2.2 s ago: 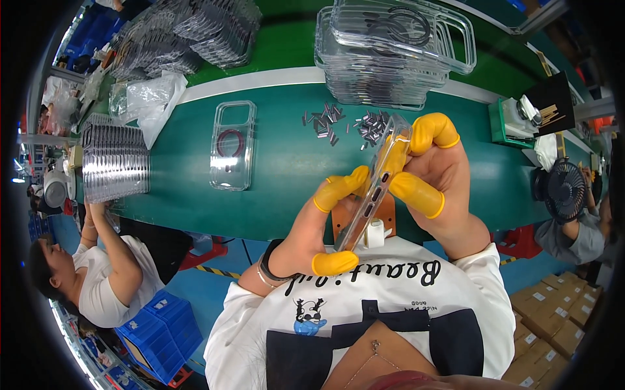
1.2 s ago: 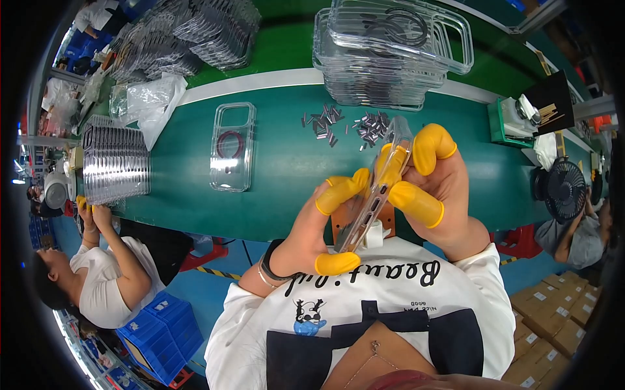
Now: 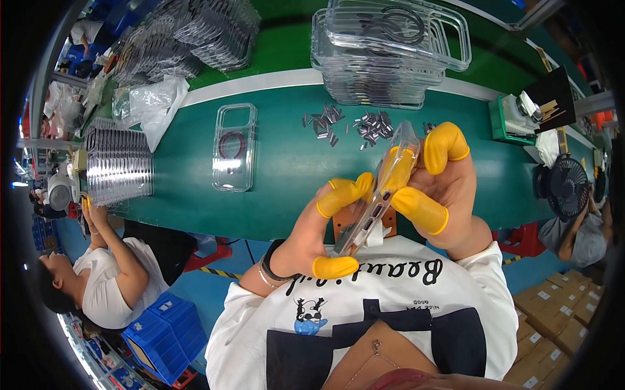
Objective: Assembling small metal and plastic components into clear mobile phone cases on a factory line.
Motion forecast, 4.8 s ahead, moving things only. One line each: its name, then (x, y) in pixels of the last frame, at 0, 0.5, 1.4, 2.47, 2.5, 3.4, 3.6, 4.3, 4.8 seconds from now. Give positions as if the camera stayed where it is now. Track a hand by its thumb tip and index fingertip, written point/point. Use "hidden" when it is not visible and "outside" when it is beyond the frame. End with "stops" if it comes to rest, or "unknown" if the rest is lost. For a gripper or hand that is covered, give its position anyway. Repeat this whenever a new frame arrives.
clear phone case with ring: (377, 191) (372, 190) (360, 185) (357, 183) (356, 183) (360, 181) (300, 196) (262, 136) (278, 132)
left hand: (353, 251)/(358, 187) (353, 231)/(359, 187) (357, 256)/(338, 177) (360, 250)/(336, 171) (360, 250)/(336, 171) (356, 252)/(344, 171) (363, 238)/(320, 149) (219, 195)/(212, 172) (238, 190)/(228, 164)
right hand: (400, 210)/(427, 163) (394, 206)/(420, 155) (390, 195)/(414, 159) (387, 206)/(393, 146) (387, 207)/(393, 146) (376, 207)/(386, 159) (346, 173)/(349, 130) (358, 128)/(353, 115) (360, 137)/(356, 131)

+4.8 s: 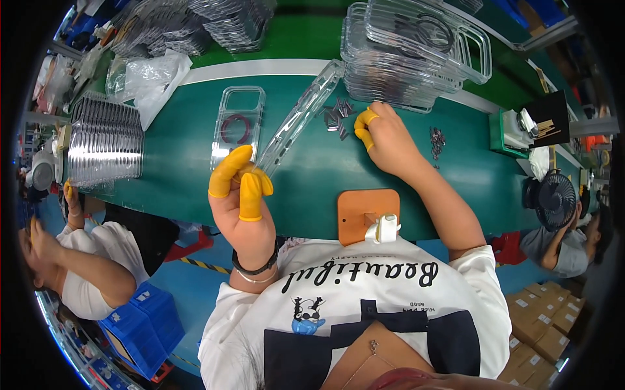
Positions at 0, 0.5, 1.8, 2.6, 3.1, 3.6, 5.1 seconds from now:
clear phone case with ring: (300, 119) (346, 137) (398, 210) (394, 210) (363, 137) (331, 103) (371, 134)
small dark metal button: hidden (382, 218) hidden hidden hidden hidden (370, 191)
left hand: (250, 178)/(240, 149) (291, 186)/(285, 152) (369, 236)/(371, 219) (370, 231)/(365, 222) (304, 199)/(299, 171) (323, 199)/(303, 165) (375, 223)/(345, 180)
right hand: (367, 134)/(364, 127) (393, 228)/(392, 217) (401, 227)/(410, 208) (393, 227)/(402, 214) (414, 190)/(427, 165) (329, 160)/(322, 145) (393, 192)/(396, 143)

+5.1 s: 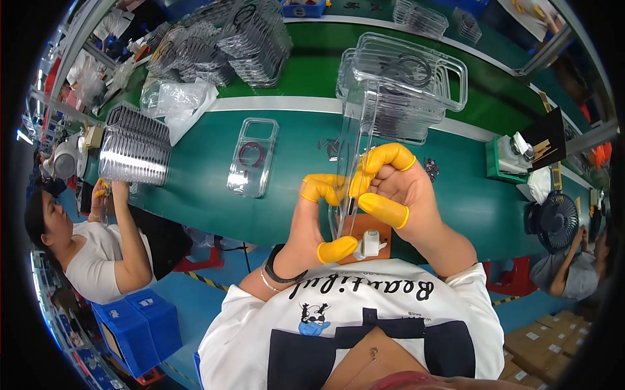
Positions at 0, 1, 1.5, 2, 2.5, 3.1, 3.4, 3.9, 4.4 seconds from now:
clear phone case with ring: (353, 159) (348, 161) (351, 163) (359, 163) stops
small dark metal button: (352, 206) (352, 201) (343, 206) (353, 207) (354, 213) (355, 212) (355, 211) (353, 214) (353, 221)
left hand: (358, 236)/(337, 199) (356, 230)/(331, 193) (350, 242)/(337, 198) (358, 245)/(337, 198) (357, 248)/(334, 200) (356, 249)/(348, 202) (357, 248)/(340, 205) (360, 246)/(343, 200) (358, 254)/(342, 192)
right hand: (366, 204)/(369, 164) (355, 214)/(368, 176) (356, 217)/(362, 173) (361, 215)/(367, 177) (358, 219)/(376, 187) (360, 210)/(378, 184) (359, 213)/(379, 190) (358, 213)/(380, 186) (362, 219)/(383, 189)

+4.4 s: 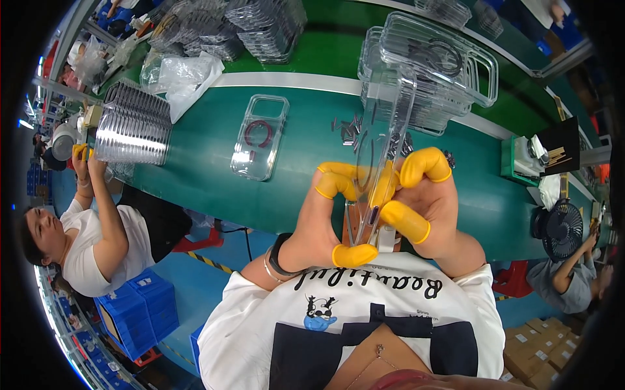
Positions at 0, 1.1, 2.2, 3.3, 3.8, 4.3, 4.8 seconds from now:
clear phone case with ring: (381, 156) (281, 118) (259, 133) stops
left hand: (373, 250)/(360, 181) (295, 166)/(264, 122) (270, 156)/(241, 148) (271, 156)/(239, 130) unknown
right hand: (386, 216)/(412, 185) (423, 127)/(416, 103) (407, 154)/(402, 135) (389, 149)/(384, 133) (415, 134)/(409, 119) (467, 100)/(477, 84) (459, 138)/(462, 124)

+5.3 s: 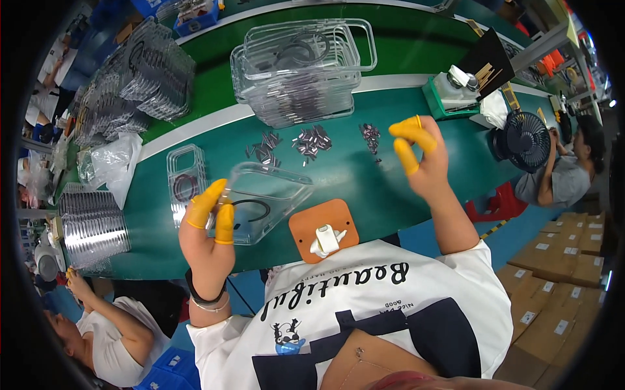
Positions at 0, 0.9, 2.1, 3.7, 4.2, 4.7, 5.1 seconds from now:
clear phone case with ring: (256, 203) (251, 222) (296, 224) (292, 227) (266, 211) (278, 212) (302, 225)
left hand: (234, 210)/(226, 189) (238, 231)/(217, 208) (291, 251)/(302, 234) (281, 257)/(294, 246) (237, 243)/(231, 229) (249, 241)/(245, 225) (289, 259)/(300, 242)
right hand: (392, 151)/(391, 137) (377, 190)/(374, 179) (351, 243)/(352, 220) (347, 222)/(334, 213) (323, 176)/(318, 170) (335, 246)/(327, 223) (347, 242)/(348, 209)

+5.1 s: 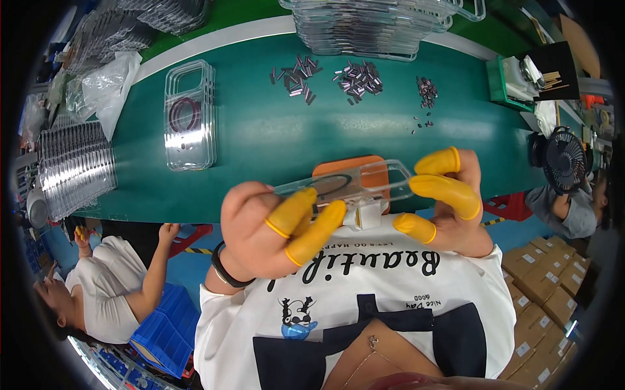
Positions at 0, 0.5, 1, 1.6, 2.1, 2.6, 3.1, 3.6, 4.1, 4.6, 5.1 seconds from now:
clear phone case with ring: (342, 187) (343, 193) (346, 195) (307, 166) (303, 158) (321, 161) (359, 191) (353, 191) (363, 195) (327, 149) (341, 146)
tiny dark metal button: hidden hidden hidden hidden hidden hidden hidden hidden hidden (331, 130) (372, 137)
small dark metal button: hidden hidden hidden hidden hidden hidden hidden hidden (387, 206) (330, 155) (368, 160)
small dark metal button: hidden hidden hidden (365, 116) (380, 158) (370, 202) (370, 206) (371, 210) (371, 214) (330, 180) (363, 183)
left hand: (310, 226)/(333, 208) (317, 227)/(345, 212) (312, 227)/(344, 210) (261, 197)/(253, 181) (256, 193)/(241, 174) (274, 195)/(266, 175) (330, 227)/(351, 211) (328, 227)/(350, 213) (332, 232)/(347, 204) (343, 246)/(303, 118) (359, 220)/(308, 115)
right hand: (395, 221)/(413, 183) (385, 213)/(390, 187) (395, 212)/(396, 187) (382, 127)/(379, 112) (381, 168)/(385, 151) (371, 214)/(367, 191) (398, 212)/(407, 178) (392, 215)/(404, 186) (402, 216)/(406, 178) (380, 184)/(413, 92) (378, 197)/(404, 127)

